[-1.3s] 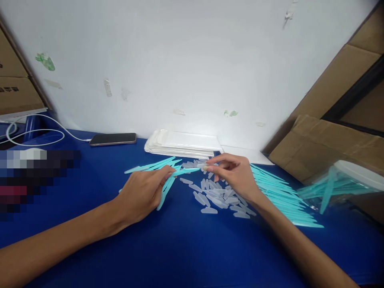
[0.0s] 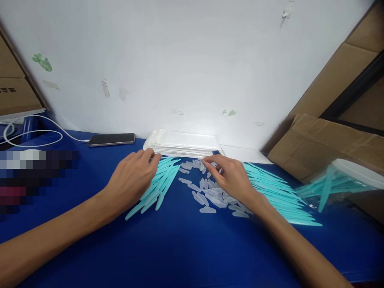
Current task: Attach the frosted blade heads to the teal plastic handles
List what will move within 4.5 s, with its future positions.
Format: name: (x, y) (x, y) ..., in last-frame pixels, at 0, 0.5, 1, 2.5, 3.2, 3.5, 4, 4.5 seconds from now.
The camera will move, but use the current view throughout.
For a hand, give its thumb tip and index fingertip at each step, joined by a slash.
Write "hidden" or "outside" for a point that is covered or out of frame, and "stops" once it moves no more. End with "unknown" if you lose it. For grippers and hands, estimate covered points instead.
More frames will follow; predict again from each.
teal plastic handle: hidden hidden hidden (207, 165) (200, 171) stops
frosted blade head: (185, 181) (185, 181) (187, 182) (177, 178) (178, 170) (180, 173) (178, 170) (177, 171)
left hand: (140, 168)/(156, 160) (140, 174)/(144, 178) (177, 200)/(191, 187) (174, 181)/(180, 179) (176, 171)/(173, 171) (178, 174)/(176, 175) (176, 171)/(172, 174) (176, 170)/(173, 175)
right hand: (207, 164)/(201, 162) (222, 160)/(220, 159) (245, 169)/(242, 167) (208, 168)/(204, 163) (203, 175)/(196, 167) stops

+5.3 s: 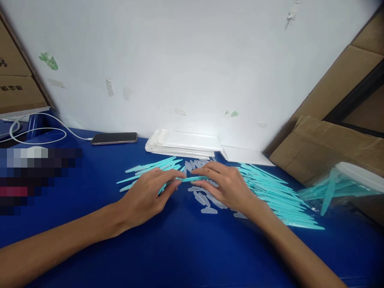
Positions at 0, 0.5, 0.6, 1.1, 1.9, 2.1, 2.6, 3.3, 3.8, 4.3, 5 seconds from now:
left hand: (179, 183)/(186, 176) (168, 173)/(167, 172) (168, 173)/(162, 175) (163, 173)/(160, 177) (182, 203)/(192, 175) (183, 204)/(191, 175) (181, 204)/(190, 177) (183, 200)/(195, 172) (185, 199)/(192, 173) (186, 199)/(191, 175) (185, 200)/(190, 176)
right hand: (197, 183)/(192, 174) (229, 162)/(230, 154) (231, 165)/(232, 161) (233, 169)/(233, 164) (247, 173)/(237, 166) (248, 174)/(238, 165) (248, 173)/(238, 166) (239, 170)/(236, 167) (241, 171)/(236, 166) (247, 174)/(235, 166) (249, 172)/(236, 165)

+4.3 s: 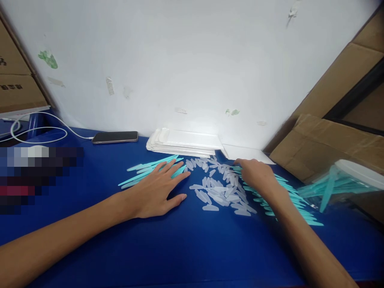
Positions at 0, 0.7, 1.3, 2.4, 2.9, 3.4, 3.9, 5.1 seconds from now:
teal plastic handle: hidden hidden hidden (241, 168) (239, 166) (236, 164) (213, 157) (199, 164)
frosted blade head: hidden hidden hidden hidden (191, 167) (193, 164) (188, 163) (181, 161)
left hand: (187, 197)/(192, 173) (187, 197)/(191, 174) (186, 197)/(191, 174) (187, 176)/(188, 170) (190, 168)/(189, 169) (191, 168)/(190, 167) (190, 162)/(185, 163) (184, 159)/(181, 166)
right hand: (248, 172)/(236, 164) (250, 170)/(236, 163) (252, 167)/(240, 161) (245, 169)/(242, 167) (243, 170)/(243, 168) (238, 164)/(238, 164) (216, 159)/(211, 156) (205, 169)/(202, 162)

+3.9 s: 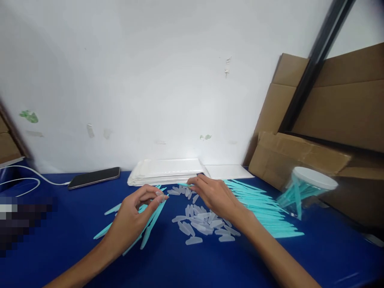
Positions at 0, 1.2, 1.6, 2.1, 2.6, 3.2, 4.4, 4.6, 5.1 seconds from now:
teal plastic handle: (190, 186) (177, 196) (175, 194) hidden hidden hidden hidden hidden hidden
teal plastic handle: hidden hidden hidden (220, 188) (215, 184) (202, 176) (183, 191) (183, 191) (180, 197)
frosted blade head: hidden hidden hidden hidden hidden hidden (164, 194) (165, 194) (167, 201)
left hand: (166, 196)/(164, 197) (159, 195)/(159, 201) (151, 208)/(165, 198) (146, 202)/(142, 206) (170, 203)/(178, 197) (169, 194)/(180, 195) (166, 190)/(161, 194) (167, 191)/(161, 195) (175, 198)/(170, 203)
right hand: (193, 188)/(188, 185) (183, 200)/(181, 192) (183, 196)/(181, 190) (222, 187)/(223, 187) (218, 184)/(218, 185) (206, 178)/(202, 175) (193, 192)/(181, 185) (193, 192)/(181, 185) (190, 196)/(178, 191)

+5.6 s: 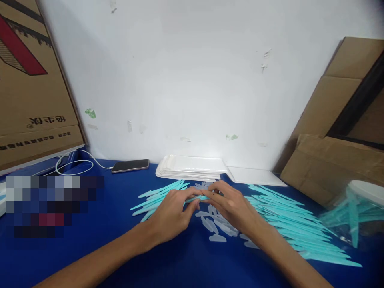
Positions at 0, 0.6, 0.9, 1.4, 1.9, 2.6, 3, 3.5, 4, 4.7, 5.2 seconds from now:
teal plastic handle: hidden hidden hidden hidden hidden hidden hidden hidden (234, 174) (205, 190) (202, 194)
left hand: (201, 200)/(208, 198) (185, 196)/(190, 197) (168, 191)/(174, 189) (188, 196)/(186, 189) (196, 209)/(202, 194) (195, 210)/(205, 196) (193, 207)/(206, 204) (196, 203)/(201, 204) (196, 186)/(195, 186) (194, 183)/(190, 185) (200, 191)/(196, 195)
right hand: (208, 201)/(200, 193) (212, 191)/(208, 188) (251, 179)/(252, 180) (262, 191)/(264, 191) (261, 191)/(262, 191) (260, 190)/(261, 190) (260, 190)/(260, 189) (257, 188)/(258, 188) (237, 176)/(235, 173) (212, 192)/(207, 190) (211, 196)/(201, 193)

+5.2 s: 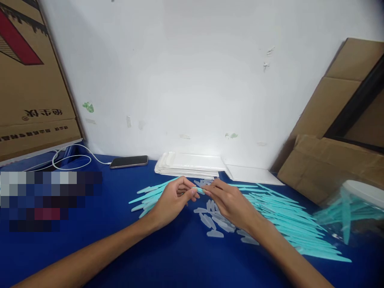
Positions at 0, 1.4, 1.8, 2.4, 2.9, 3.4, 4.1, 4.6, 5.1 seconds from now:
teal plastic handle: (201, 191) (198, 197) (197, 197) (197, 197) (196, 199) (196, 200) (196, 201) stops
left hand: (199, 188)/(195, 192) (201, 196)/(200, 200) (201, 200)/(203, 201) (201, 201)/(203, 201) (202, 203)/(202, 204) (201, 204)/(202, 204) (202, 205)/(202, 206) (202, 206)/(202, 206) (202, 207)/(203, 209)
right hand: (210, 193)/(200, 190) (206, 197)/(207, 201) (205, 198)/(208, 203) (205, 198)/(209, 204) (204, 199)/(209, 206) (204, 199)/(209, 207) (204, 200)/(209, 208) (204, 201)/(211, 209) (204, 202)/(207, 208)

